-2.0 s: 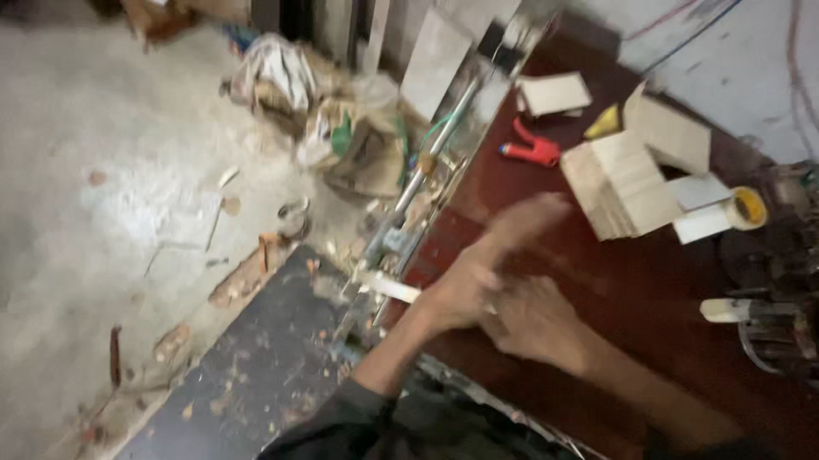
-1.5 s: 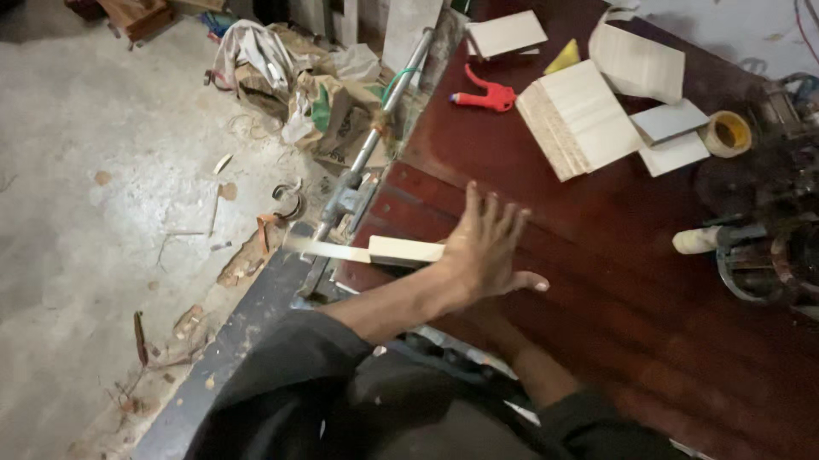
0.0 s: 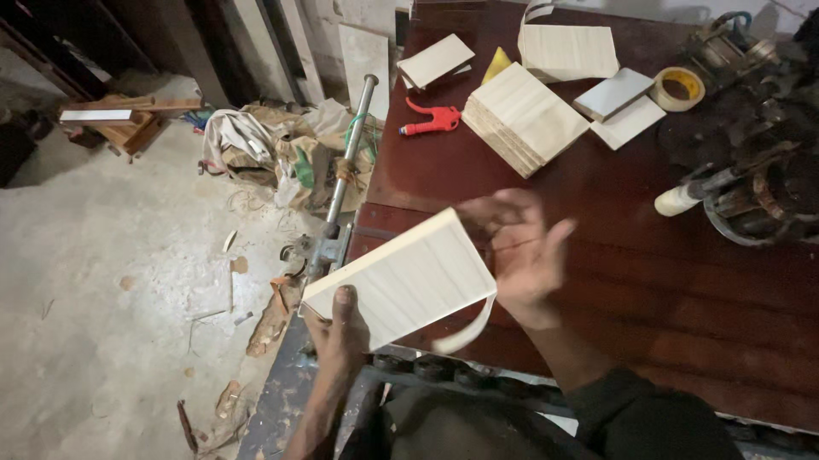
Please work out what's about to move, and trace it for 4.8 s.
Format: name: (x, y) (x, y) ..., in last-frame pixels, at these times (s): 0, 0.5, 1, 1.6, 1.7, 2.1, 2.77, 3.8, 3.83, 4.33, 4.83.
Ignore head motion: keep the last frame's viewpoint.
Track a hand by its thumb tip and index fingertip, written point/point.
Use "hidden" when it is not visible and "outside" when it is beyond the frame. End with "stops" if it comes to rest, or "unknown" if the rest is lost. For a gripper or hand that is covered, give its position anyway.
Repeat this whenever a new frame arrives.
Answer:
light wooden board with edge-banding strip: (403, 281) (391, 258) (463, 361) (446, 357) (448, 355) (603, 106) (569, 50) (569, 50) (569, 50) (569, 50) hidden
light wooden board: (532, 112) (532, 112) (532, 112) (532, 112) (532, 112) (532, 112) (519, 106) (692, 304) (688, 301) (697, 293) (697, 293)
left hand: (346, 293)/(348, 278) (330, 302)/(348, 274) (390, 316)/(407, 285) (375, 309)/(404, 285) (385, 298)/(409, 286) (442, 234)/(442, 227) (404, 251)/(406, 265) outside outside (696, 408)/(650, 345) (721, 433)/(688, 369)
right hand: (564, 228)/(500, 200) (457, 244)/(462, 207) (483, 309)/(482, 282) (482, 329)/(488, 285) (496, 332)/(496, 283) (639, 102)/(646, 91) (508, 141)/(534, 81) (672, 362)/(692, 315) (671, 358)/(689, 311) (729, 414)/(708, 397) (727, 424)/(737, 423)

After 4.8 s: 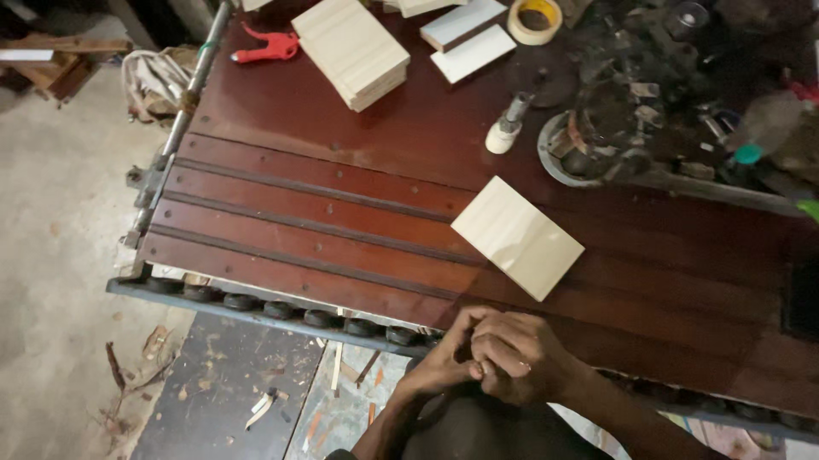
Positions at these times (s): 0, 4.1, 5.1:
left hand: (487, 371)/(494, 312) (404, 259)/(403, 236) (428, 242)/(434, 221)

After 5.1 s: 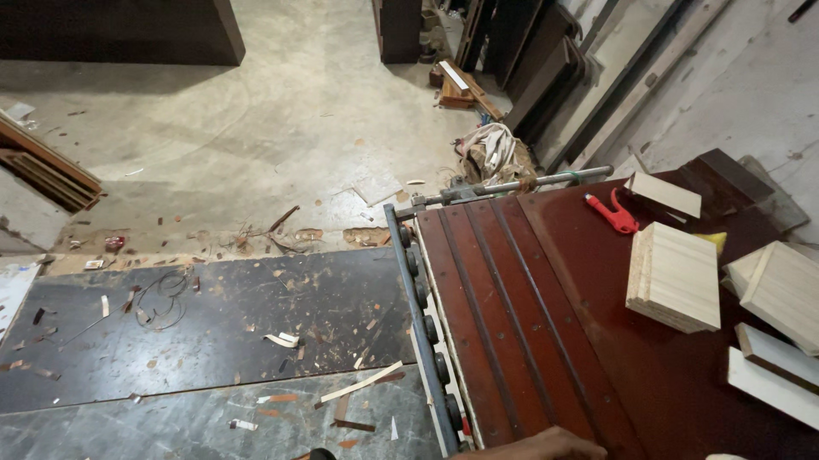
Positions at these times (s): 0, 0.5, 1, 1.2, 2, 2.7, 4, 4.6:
light wooden board: hidden hidden hidden outside outside outside outside (589, 450)
left hand: outside/(597, 456) outside outside outside outside outside (627, 428)/(683, 443) (508, 425)/(549, 393)

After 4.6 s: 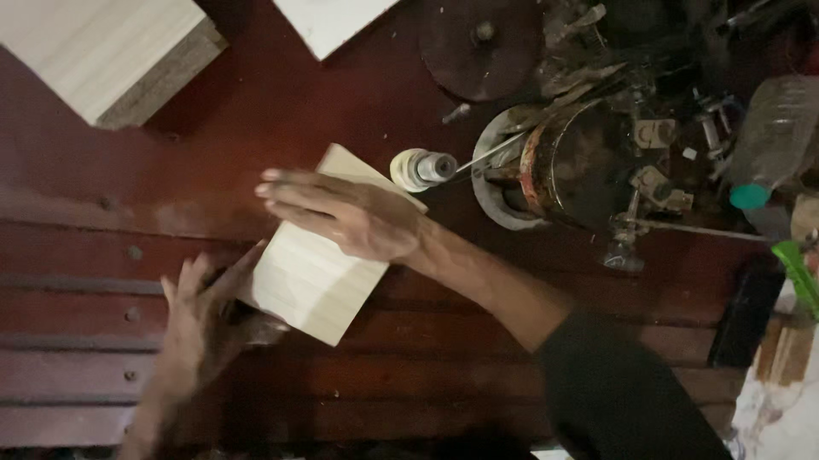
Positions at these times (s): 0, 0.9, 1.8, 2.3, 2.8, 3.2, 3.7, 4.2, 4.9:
light wooden board: (333, 245) (310, 229) (214, 286) outside outside outside outside outside outside
left hand: (274, 327)/(253, 256) (254, 309)/(220, 289) (169, 398)/(148, 384) outside outside outside outside outside outside
right hand: (323, 195)/(274, 202) (322, 276)/(280, 255) (263, 283)/(279, 220) outside outside outside outside outside outside

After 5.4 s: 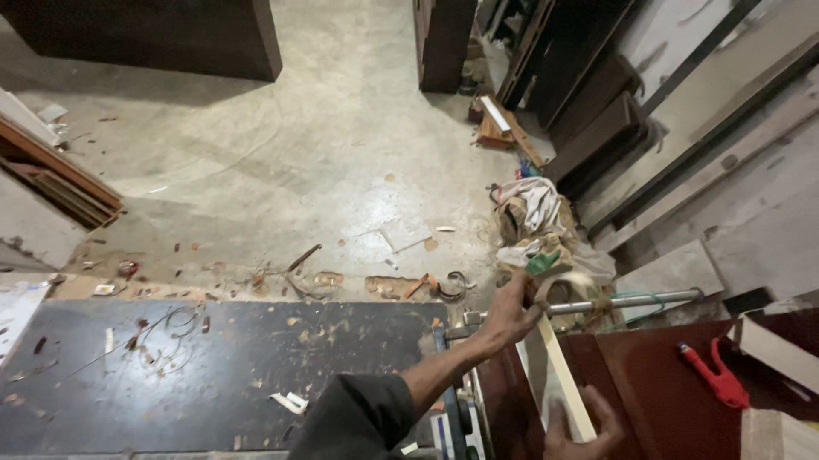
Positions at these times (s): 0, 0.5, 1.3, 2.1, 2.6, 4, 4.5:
light wooden board: (555, 377) (574, 410) (573, 426) (570, 430) (566, 423) (556, 401) (570, 444)
left hand: (547, 303)/(534, 289) (490, 381)/(486, 361) (578, 347)/(633, 353) (605, 381)/(664, 399) outside (527, 360)/(527, 338) (548, 351)/(596, 354)
right hand: (553, 393)/(589, 392) (584, 419)/(619, 414) (573, 439)/(598, 411) (563, 437)/(582, 434) (520, 446)/(572, 430) outside (532, 421)/(559, 407)

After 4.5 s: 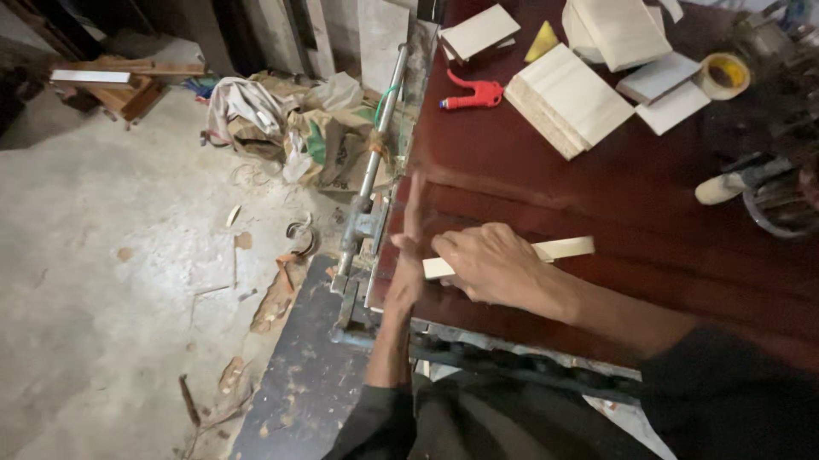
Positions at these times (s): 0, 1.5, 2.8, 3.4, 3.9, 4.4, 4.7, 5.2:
light wooden board: (480, 262) (468, 258) (503, 242) (450, 260) (456, 260) (467, 261) (459, 263) (468, 265)
left hand: (397, 242)/(417, 187) (471, 287)/(426, 225) (393, 269)/(392, 245) (371, 282)/(327, 247) (439, 296)/(420, 277) (462, 205)/(456, 169) (432, 217)/(451, 180) (443, 214)/(468, 160)
right hand: (449, 283)/(448, 254) (458, 269)/(442, 209) (533, 238)/(540, 223) (457, 263)/(456, 232) (471, 263)/(467, 235) (489, 271)/(478, 250) (471, 272)/(456, 252) (467, 273)/(468, 242)

